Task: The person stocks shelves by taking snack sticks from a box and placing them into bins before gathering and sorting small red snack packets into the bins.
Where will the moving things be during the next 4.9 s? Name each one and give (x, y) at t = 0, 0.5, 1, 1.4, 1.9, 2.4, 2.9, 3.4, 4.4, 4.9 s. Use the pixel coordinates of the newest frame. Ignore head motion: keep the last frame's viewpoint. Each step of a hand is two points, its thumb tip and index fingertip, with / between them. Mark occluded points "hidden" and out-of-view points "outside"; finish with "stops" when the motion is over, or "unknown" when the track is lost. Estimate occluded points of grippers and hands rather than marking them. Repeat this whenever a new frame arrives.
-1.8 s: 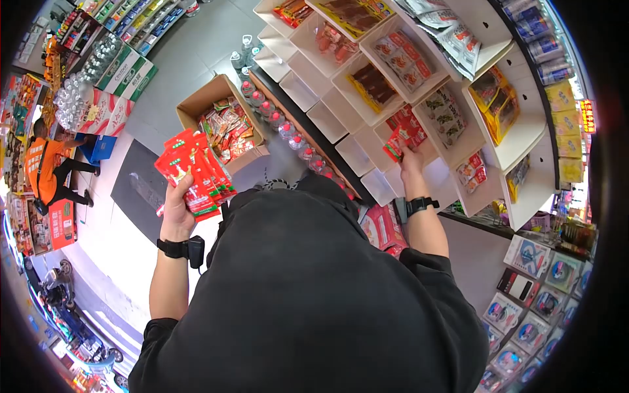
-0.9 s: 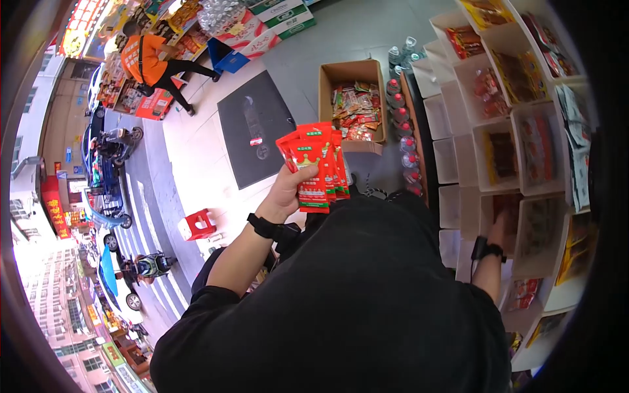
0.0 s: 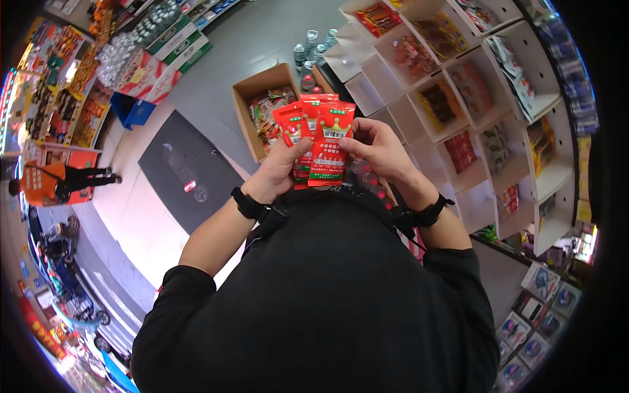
bunch of red snack packets: (303, 136) (312, 134) (319, 147) (328, 159) (332, 139) (323, 154) (310, 147) (330, 157) (332, 152) (340, 140)
red snack packet: (331, 142) (435, 154) (456, 157) (459, 154) hidden hidden hidden hidden hidden hidden
red snack packet: hidden hidden hidden hidden (340, 133) (364, 153) (461, 163) (462, 158) (461, 152) hidden
left hand: (311, 140)/(317, 127) (312, 138)/(312, 122) (320, 151)/(311, 137) (332, 163)/(321, 149) (343, 145)/(341, 130) (329, 156)/(334, 138) (311, 146)/(308, 131) (332, 157)/(323, 143) (334, 156)/(327, 139) (347, 141)/(347, 129)
right hand: (338, 144)/(338, 141) (442, 155)/(441, 150) (464, 155)/(466, 154) (469, 157)/(472, 156) (388, 152)/(390, 147) (368, 166)/(369, 163) (458, 170)/(461, 170) (471, 154)/(471, 153) (460, 159)/(463, 158) (355, 158)/(371, 151)

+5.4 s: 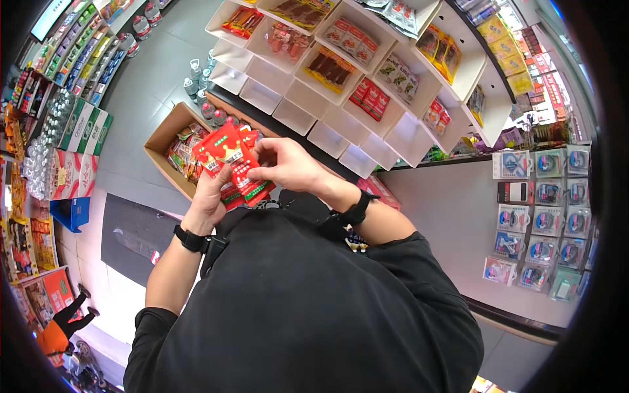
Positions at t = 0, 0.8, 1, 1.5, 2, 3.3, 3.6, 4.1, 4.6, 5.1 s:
bunch of red snack packets: (224, 165) (223, 159) (233, 169) (232, 165) (239, 144) (229, 153) (234, 151) (240, 144) (233, 146) (204, 172)
red snack packet: (239, 162) (367, 102) (360, 99) (362, 101) hidden hidden hidden hidden hidden hidden
red snack packet: hidden hidden hidden hidden (227, 148) (246, 143) (251, 143) (261, 136) (283, 119) (367, 111)
left hand: (227, 164)/(237, 151) (223, 158)/(215, 149) (233, 168)/(222, 159) (236, 164)/(223, 155) (246, 141)/(241, 128) (239, 152)/(234, 137) (244, 152)/(241, 136) (250, 144)/(245, 129) (236, 143)/(234, 132) (203, 171)/(198, 162)
right hand: (251, 176)/(255, 167) (368, 100)/(371, 97) (361, 99)/(363, 95) (361, 108)/(364, 99) (269, 143)/(273, 136) (265, 143)/(263, 140) (270, 141)/(268, 138) (275, 142)/(280, 136) (290, 126)/(290, 118) (369, 112)/(370, 108)

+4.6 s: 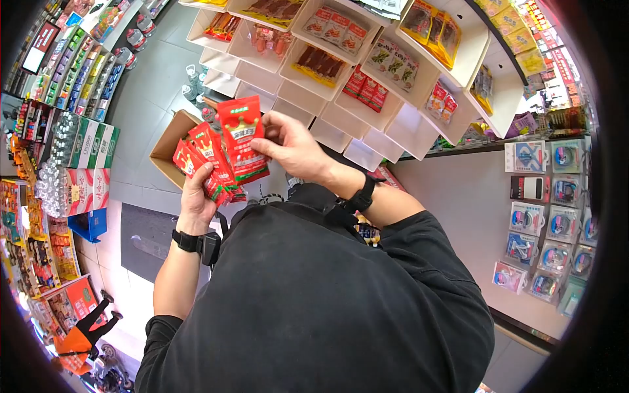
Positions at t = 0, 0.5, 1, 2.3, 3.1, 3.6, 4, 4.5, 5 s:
bunch of red snack packets: (208, 165) (187, 192) (203, 210) (217, 166) (189, 191) (200, 206) (205, 208) (200, 209) (217, 162)
red snack packet: (244, 139) (363, 104) hidden hidden hidden hidden hidden hidden hidden
red snack packet: hidden hidden hidden (234, 155) (342, 119) (376, 99) (371, 93) (369, 94) hidden
left hand: (209, 164)/(210, 150) (184, 192)/(182, 182) (201, 209)/(197, 200) (228, 164)/(222, 147) (191, 188)/(190, 174) (201, 203)/(196, 194) (205, 205)/(201, 197) (201, 206)/(198, 198) (227, 162)/(223, 147)
right hand: (251, 145)/(253, 136) (364, 105)/(366, 100) (372, 86)/(374, 83) (239, 168)/(248, 153) (347, 120)/(349, 115) (380, 90)/(383, 88) (375, 91)/(378, 91) (372, 95)/(379, 88) (272, 148)/(275, 139)

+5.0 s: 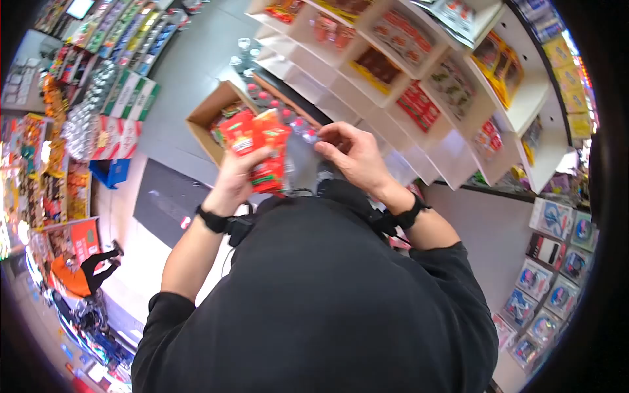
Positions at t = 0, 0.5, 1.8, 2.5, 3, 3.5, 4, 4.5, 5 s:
bunch of red snack packets: (258, 147) (256, 150) (244, 183) (272, 149) (258, 165) (239, 164) (253, 170) (249, 175) (287, 159)
red snack packet: (272, 147) (281, 156) (405, 102) hidden hidden hidden hidden hidden hidden
red snack packet: (248, 147) (248, 149) (237, 187) (260, 146) (253, 144) (395, 123) (418, 113) (420, 110) hidden
left hand: (269, 150)/(267, 133) (268, 149)/(267, 128) (248, 180)/(241, 171) (277, 140)/(274, 128) (244, 156)/(257, 143) (229, 157)/(234, 148) (242, 163)/(246, 156) (240, 168)/(243, 160) (283, 153)/(287, 143)
right hand: (318, 147)/(322, 138) (285, 144)/(291, 140) (415, 93)/(419, 91) (286, 163)/(294, 152) (266, 157)/(279, 151) (398, 126)/(395, 127) (424, 108)/(431, 105) (420, 109)/(426, 106) (301, 169)/(318, 158)

